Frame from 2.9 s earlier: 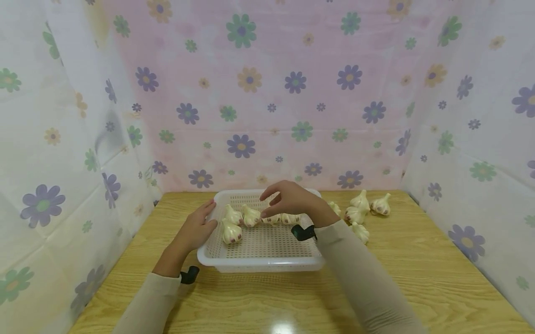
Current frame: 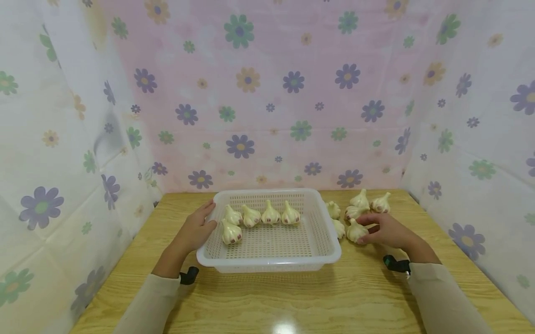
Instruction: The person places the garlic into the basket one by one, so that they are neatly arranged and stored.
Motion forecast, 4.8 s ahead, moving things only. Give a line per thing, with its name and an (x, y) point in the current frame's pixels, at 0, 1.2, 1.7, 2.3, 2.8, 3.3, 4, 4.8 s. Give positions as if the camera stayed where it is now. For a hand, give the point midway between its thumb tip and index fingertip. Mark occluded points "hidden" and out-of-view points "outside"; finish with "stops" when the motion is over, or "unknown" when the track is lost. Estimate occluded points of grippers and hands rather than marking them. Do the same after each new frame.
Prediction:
white garlic bulb: (357, 233) (359, 229) (361, 223) (361, 217) (362, 212) (349, 200) (311, 192) (277, 203)
right hand: (363, 230) (364, 225) (367, 219) (367, 213) (366, 209) (353, 199) (317, 192) (283, 203)

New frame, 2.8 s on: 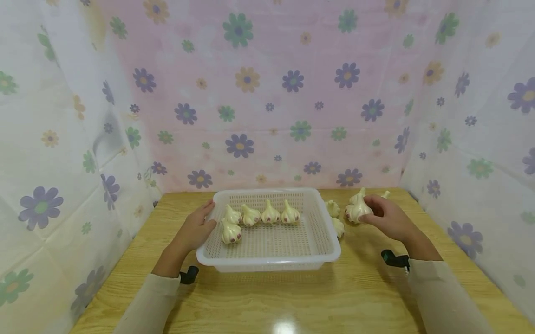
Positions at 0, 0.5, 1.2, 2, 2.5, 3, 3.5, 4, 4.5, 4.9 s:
white garlic bulb: (361, 212) (348, 199) (310, 191) (277, 203) (266, 213) (258, 222) (256, 229) (253, 232) stops
right hand: (366, 208) (352, 198) (317, 191) (283, 202) (271, 213) (265, 223) (265, 226) (262, 229) stops

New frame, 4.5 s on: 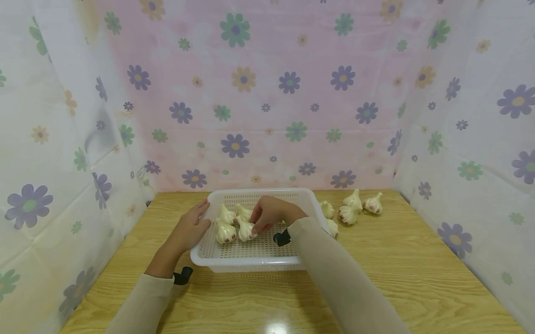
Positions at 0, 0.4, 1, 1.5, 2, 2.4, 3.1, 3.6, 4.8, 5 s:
right hand: (257, 229) (256, 230) (257, 228) (257, 234) (259, 234) (258, 230) (263, 215) (294, 205) (338, 212) (337, 217)

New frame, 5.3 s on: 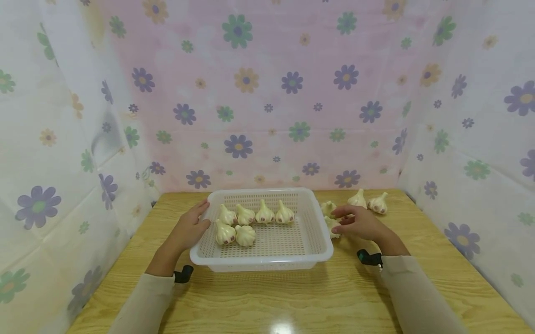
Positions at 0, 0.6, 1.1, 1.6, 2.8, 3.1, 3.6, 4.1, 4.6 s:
white garlic bulb: (333, 228) (333, 227) (333, 227) (334, 227) (335, 223) (335, 221) (334, 218) (336, 215) (339, 207)
right hand: (338, 223) (335, 227) (336, 228) (337, 227) (339, 223) (339, 221) (340, 218) (342, 215) (345, 207)

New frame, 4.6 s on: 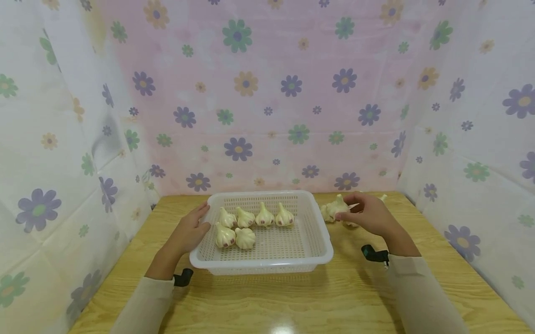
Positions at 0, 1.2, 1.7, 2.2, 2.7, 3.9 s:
white garlic bulb: (339, 209) (298, 194) (284, 202) (274, 215) (270, 225) (267, 234)
right hand: (344, 209) (302, 194) (288, 203) (278, 213) (274, 221) (272, 229)

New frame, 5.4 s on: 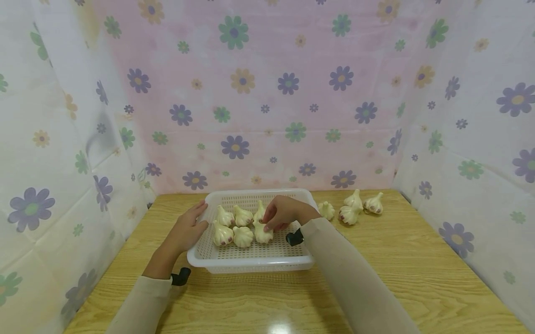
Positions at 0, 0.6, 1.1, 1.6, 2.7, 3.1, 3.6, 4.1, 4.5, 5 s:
right hand: (269, 229) (269, 219) (282, 204) (316, 189) (330, 204) (327, 207) (328, 211) (330, 209) (330, 207) (332, 201)

